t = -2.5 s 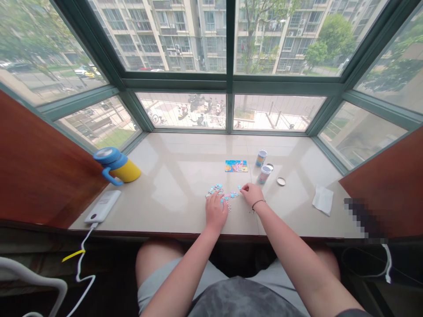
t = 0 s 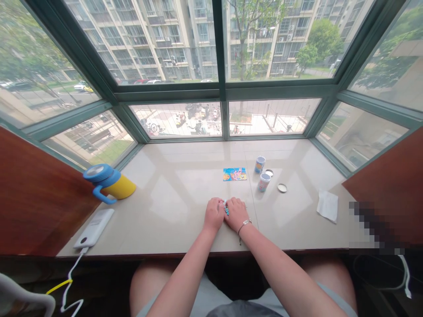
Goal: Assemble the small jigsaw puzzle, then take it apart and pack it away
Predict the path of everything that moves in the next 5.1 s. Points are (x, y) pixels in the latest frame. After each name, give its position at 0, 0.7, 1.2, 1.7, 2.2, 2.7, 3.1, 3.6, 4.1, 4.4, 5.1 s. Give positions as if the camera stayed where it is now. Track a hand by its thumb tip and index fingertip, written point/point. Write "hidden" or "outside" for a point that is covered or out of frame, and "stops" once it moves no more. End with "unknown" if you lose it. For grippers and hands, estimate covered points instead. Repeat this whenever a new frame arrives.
pile of loose jigsaw pieces: (226, 210) (227, 210) (227, 210) (237, 217) stops
handful of jigsaw pieces: hidden hidden hidden hidden hidden (242, 201) (246, 195) (248, 195) (267, 180) (273, 168) (270, 169)
left hand: (220, 203)/(224, 204) (220, 204)/(223, 210) stops
right hand: (224, 209)/(227, 207) (223, 211)/(225, 207) (224, 209)/(225, 207) (224, 210)/(228, 211) (225, 210)/(228, 211) (237, 196)/(240, 206) (248, 184)/(249, 191) (251, 183)/(248, 187) (276, 170)/(270, 179) (286, 154)/(279, 165) (279, 155)/(272, 164)

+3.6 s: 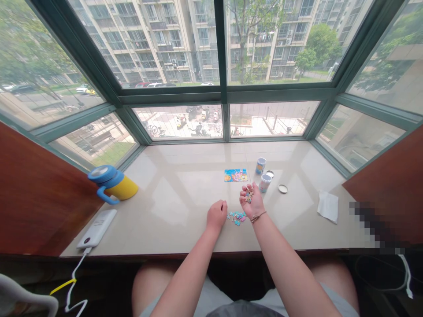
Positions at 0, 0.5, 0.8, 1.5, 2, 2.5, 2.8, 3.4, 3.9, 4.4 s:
handful of jigsaw pieces: (249, 195) (268, 181) (274, 169) (271, 170) hidden hidden hidden hidden hidden hidden
right hand: (252, 183)/(250, 187) (276, 170)/(271, 180) (286, 155)/(279, 166) (280, 155)/(273, 165) (284, 158)/(271, 162) (285, 161)/(269, 163) (279, 164)/(264, 165) (264, 203)/(263, 198) (232, 220)/(239, 205) (230, 218)/(232, 212)

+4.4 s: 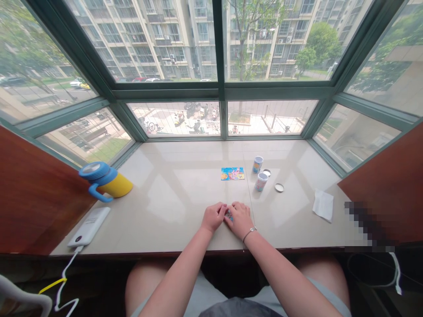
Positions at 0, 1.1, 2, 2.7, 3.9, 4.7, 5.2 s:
pile of loose jigsaw pieces: (229, 214) hidden (233, 215) (235, 217) (237, 216) (240, 222) (241, 224)
right hand: (226, 217)/(228, 210) (230, 213)/(233, 217) (232, 214)/(233, 213) (233, 215)/(237, 215) (235, 212)/(238, 219) (238, 222)/(239, 221) (239, 221)/(243, 224)

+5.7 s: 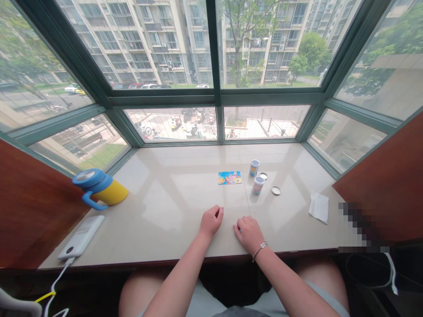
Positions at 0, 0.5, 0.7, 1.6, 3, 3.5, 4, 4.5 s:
pile of loose jigsaw pieces: (239, 222) (239, 217) (239, 215) (240, 205) hidden (253, 213) stops
left hand: (222, 209)/(219, 218) (221, 209)/(218, 217) (222, 209)/(219, 217) (222, 208)/(220, 217) (222, 209)/(219, 217) (222, 209)/(219, 218) (223, 211)/(221, 218) (245, 220)/(246, 221)
right hand: (237, 226)/(240, 230) (234, 214)/(237, 214) (239, 221)/(243, 209) (237, 212)/(238, 205) (241, 209)/(243, 215) (247, 204)/(250, 215) (265, 197)/(264, 208) (257, 192)/(255, 203)

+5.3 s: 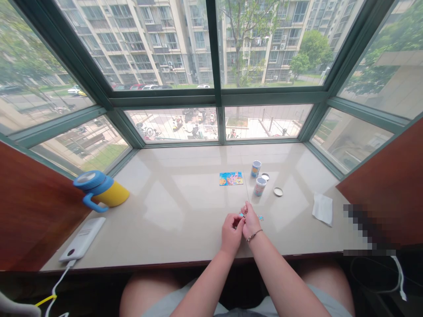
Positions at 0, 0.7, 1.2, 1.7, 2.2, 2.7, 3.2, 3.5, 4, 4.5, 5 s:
pile of loose jigsaw pieces: (259, 218) (259, 218) (259, 218) (259, 218) (259, 218) (259, 218) (259, 218) (259, 218) (259, 218) (259, 218) (254, 226)
small handful of jigsaw pieces: (243, 215) (245, 217) (246, 217) (253, 207) (260, 197) (264, 172) (259, 175) (260, 176) (262, 178) hidden hidden
left hand: (243, 220)/(244, 221) (245, 221)/(244, 220) (246, 221)/(242, 219) (243, 219)/(240, 220) (244, 220)/(243, 223) (245, 220)/(246, 226) (246, 221)/(246, 228) (246, 221)/(246, 228) (246, 221)/(247, 228) (245, 220)/(246, 227) (237, 217)/(237, 209)

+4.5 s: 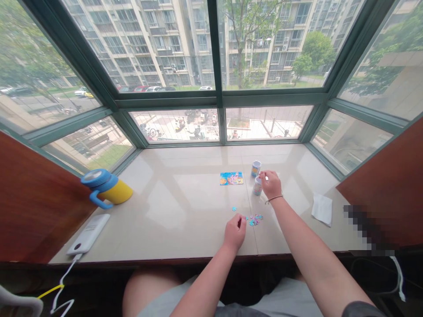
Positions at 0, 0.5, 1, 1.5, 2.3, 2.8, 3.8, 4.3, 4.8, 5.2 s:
pile of loose jigsaw pieces: (254, 219) (249, 220) (245, 218) (242, 216) hidden hidden hidden hidden hidden hidden
left hand: (244, 218)/(245, 225) (236, 215)/(236, 207) (239, 215)/(240, 212) (233, 214)/(234, 220) stops
right hand: (264, 174)/(261, 178) (247, 223)/(250, 209) (240, 217)/(234, 210) (241, 215)/(243, 214) (239, 216)/(243, 221) (240, 217)/(245, 223) (241, 221)/(247, 227) (241, 221)/(246, 225) (241, 222)/(244, 226) (240, 223)/(243, 227)

